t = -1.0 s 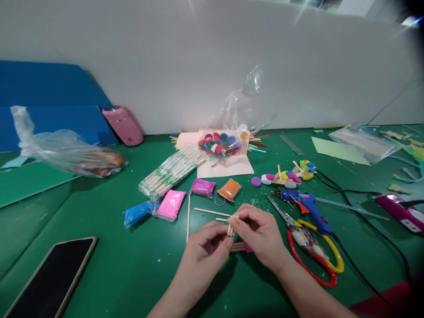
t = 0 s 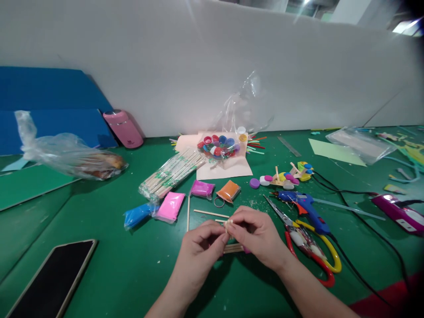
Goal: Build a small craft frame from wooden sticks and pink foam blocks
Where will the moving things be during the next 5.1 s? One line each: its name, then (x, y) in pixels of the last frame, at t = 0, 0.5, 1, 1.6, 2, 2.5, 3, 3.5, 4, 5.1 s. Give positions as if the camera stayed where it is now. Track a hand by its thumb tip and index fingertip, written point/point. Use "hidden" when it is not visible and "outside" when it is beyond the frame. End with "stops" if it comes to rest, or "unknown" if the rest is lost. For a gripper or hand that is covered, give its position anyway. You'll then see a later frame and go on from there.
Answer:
bundle of short wooden sticks: (228, 227) (214, 223) (211, 221) (214, 224) (216, 223) (218, 223) (218, 222) (217, 220) (218, 222) (219, 225)
blue hot glue gun: (303, 204) (303, 204) (303, 204) (303, 204) (303, 204) (303, 204) (303, 204) (307, 202) (301, 205) (274, 219)
left hand: (229, 235)/(233, 237) (221, 229)/(222, 231) (217, 227)/(219, 223) (218, 227)/(220, 226) (220, 228)/(222, 222) (221, 227)/(222, 223) (220, 224)/(222, 222) (219, 223)/(221, 220) (218, 225)/(224, 222) (220, 227)/(227, 229)
right hand: (228, 227)/(226, 232) (220, 228)/(207, 225) (219, 226)/(207, 218) (225, 221)/(213, 214) (224, 222)/(217, 214) (228, 230)/(216, 223) (309, 216)/(311, 207) (313, 216)/(312, 216) (306, 233)/(296, 215) (280, 246)/(269, 230)

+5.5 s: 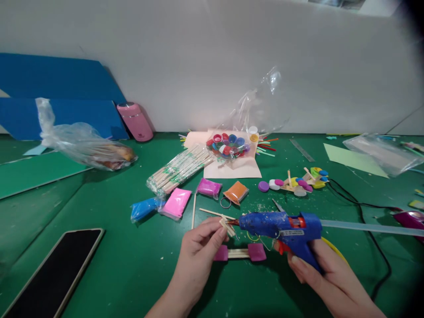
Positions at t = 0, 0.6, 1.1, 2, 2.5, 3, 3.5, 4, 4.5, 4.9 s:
blue hot glue gun: (291, 230) (292, 233) (293, 233) (298, 240) (299, 240) (295, 234) (294, 231) (297, 237) (298, 238) (316, 208)
left hand: (227, 230)/(234, 232) (227, 229)/(233, 230) (228, 230)/(234, 234) (225, 228)/(231, 230) (224, 227)/(230, 227) (228, 230)/(233, 236) (229, 231)/(237, 233) (225, 228)/(232, 227) (223, 226)/(230, 223) (227, 229)/(233, 229)
right hand: (293, 259)/(282, 240) (294, 261)/(282, 244) (294, 260)/(283, 242) (300, 269)/(287, 252) (299, 268)/(288, 256) (295, 260)/(283, 242) (295, 257)/(284, 246) (296, 265)/(285, 253) (297, 264)/(288, 251) (317, 225)/(313, 218)

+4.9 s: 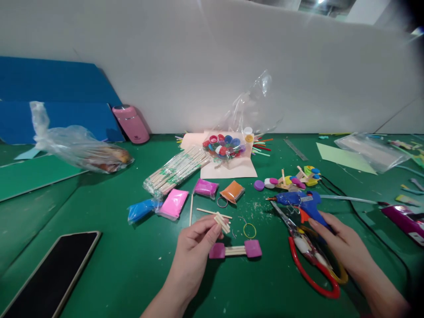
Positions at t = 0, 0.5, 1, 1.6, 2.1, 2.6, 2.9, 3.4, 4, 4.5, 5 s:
bundle of short wooden sticks: (223, 223) (227, 227) (235, 242) (235, 241) (234, 241) (234, 240) (234, 240) (234, 240) (234, 240) (233, 239) (230, 233)
left hand: (222, 227)/(228, 226) (226, 230)/(233, 228) (235, 244)/(242, 247) (234, 239)/(238, 248) (233, 239)/(236, 250) (234, 238)/(236, 250) (233, 238)/(236, 248) (234, 239)/(237, 250) (234, 238)/(237, 248) (233, 237)/(236, 247) (229, 236)/(234, 241)
right hand: (309, 221)/(306, 215) (310, 218)/(315, 211) (244, 254)/(231, 231) (248, 254)/(231, 234) (244, 252)/(231, 232) (244, 254)/(230, 230) (243, 254)/(232, 229) (243, 253)/(231, 231) (243, 253)/(230, 232) (242, 253)/(231, 226) (246, 240)/(240, 236)

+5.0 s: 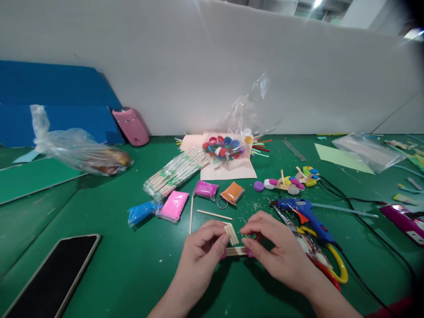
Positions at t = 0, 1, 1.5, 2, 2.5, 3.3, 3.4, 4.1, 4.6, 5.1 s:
bundle of short wooden sticks: (231, 234) (240, 239) (240, 239) (239, 238) (240, 238) (237, 235) (237, 235) (230, 230) stops
left hand: (230, 237)/(235, 242) (233, 245)/(245, 240) (232, 245)/(245, 238) (232, 245)/(245, 239) (233, 245)/(246, 239) (232, 243)/(243, 248) (232, 243)/(242, 248) (230, 235)/(235, 242) (227, 232)/(231, 235) (229, 233)/(232, 237)
right hand: (247, 241)/(241, 237) (250, 242)/(242, 243) (248, 240)/(240, 241) (248, 240)/(240, 241) (249, 241)/(240, 242) (247, 239)/(237, 237) (247, 238)/(237, 238) (251, 233)/(240, 226) (242, 240)/(230, 229) (242, 241)/(228, 230)

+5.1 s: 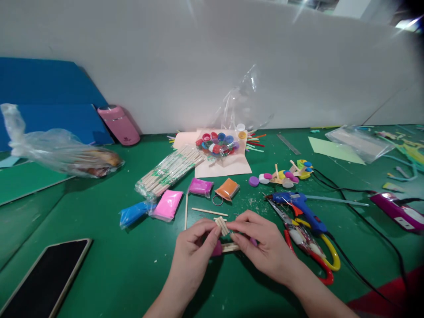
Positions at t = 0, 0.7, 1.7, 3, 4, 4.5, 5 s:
bundle of short wooden sticks: (221, 226) (217, 221) (216, 221) (218, 222) (210, 219) (217, 223) (218, 224)
blue hot glue gun: (297, 203) (297, 203) (320, 214) (263, 245) (262, 240) stops
left hand: (222, 230)/(226, 234) (217, 224)/(220, 226) (216, 224)/(219, 226) (218, 224)/(220, 231) (212, 221)/(213, 225) (219, 224)/(220, 230) (219, 225)/(221, 231)
right hand: (236, 237)/(221, 228) (316, 219)/(321, 206) (326, 236)/(319, 218) (282, 260)/(268, 239) (282, 257)/(268, 233) (280, 256)/(270, 236) (279, 257)/(269, 236)

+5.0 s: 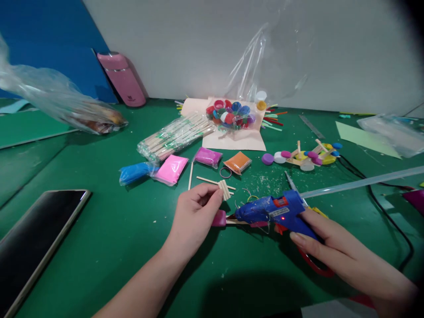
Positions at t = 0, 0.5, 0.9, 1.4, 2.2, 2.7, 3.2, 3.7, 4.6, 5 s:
bundle of short wooden sticks: (225, 190) (221, 195) (221, 201) stops
left hand: (226, 191)/(227, 198) (222, 196)/(224, 205) (221, 201)/(225, 215) (222, 204)/(227, 217) stops

